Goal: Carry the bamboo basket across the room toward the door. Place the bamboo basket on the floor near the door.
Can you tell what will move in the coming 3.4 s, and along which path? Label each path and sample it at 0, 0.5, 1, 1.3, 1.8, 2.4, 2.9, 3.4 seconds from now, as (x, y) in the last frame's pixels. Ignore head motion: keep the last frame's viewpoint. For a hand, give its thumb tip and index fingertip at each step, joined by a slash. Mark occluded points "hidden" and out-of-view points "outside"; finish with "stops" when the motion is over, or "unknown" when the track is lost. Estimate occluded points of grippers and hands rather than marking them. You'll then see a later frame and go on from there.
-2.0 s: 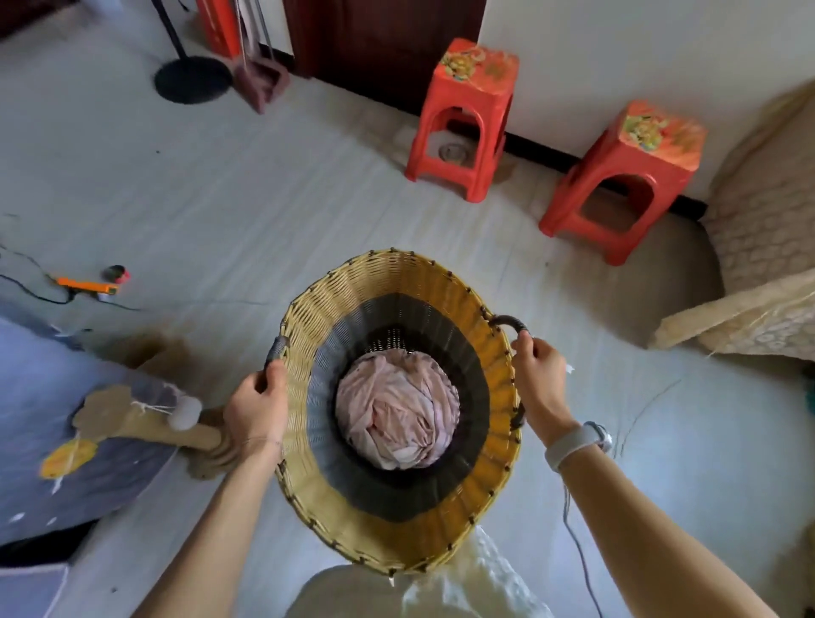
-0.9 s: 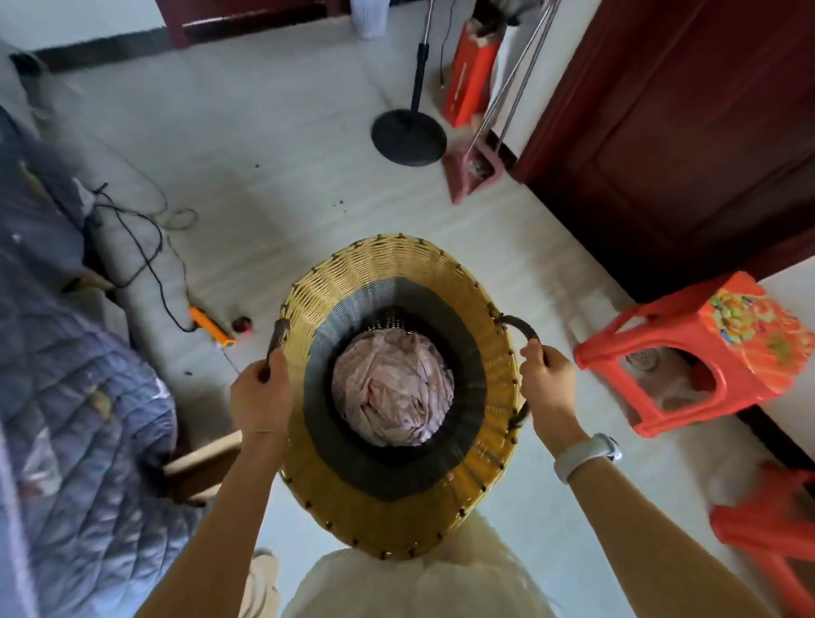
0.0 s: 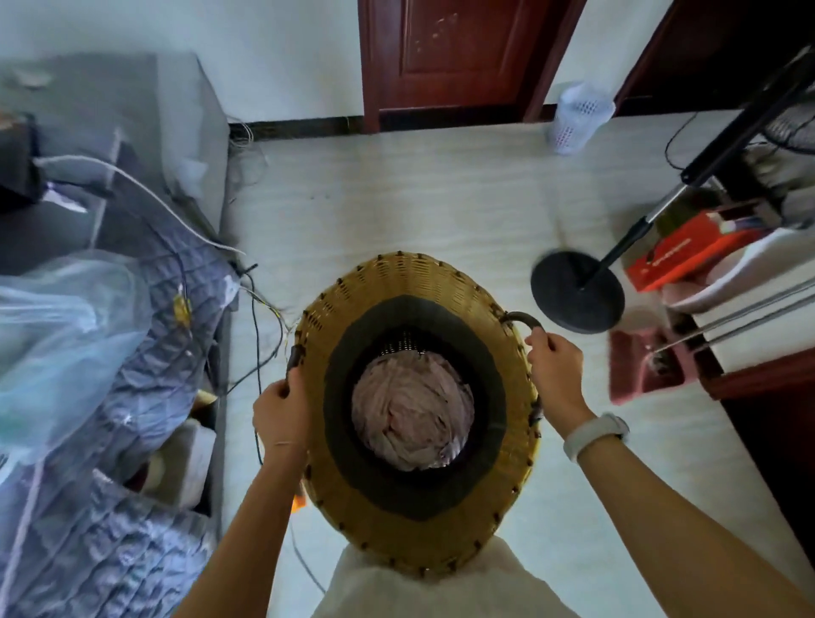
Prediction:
woven bamboo basket with pink clothes: (415, 413) (375, 207) (360, 87) (326, 46) outside (277, 21) (279, 57) (287, 74)
left hand: (290, 364)/(305, 391) (285, 164)/(298, 178) (278, 65)/(289, 77) (256, 39)/(264, 41) outside (229, 16)/(237, 30) (256, 47)/(246, 41) (257, 72)/(248, 61)
right hand: (533, 324)/(524, 347) (469, 151)/(467, 177) (424, 43)/(420, 64) (387, 18)/(382, 29) outside (321, 13)/(315, 12) (324, 64)/(339, 68) (327, 74)/(329, 80)

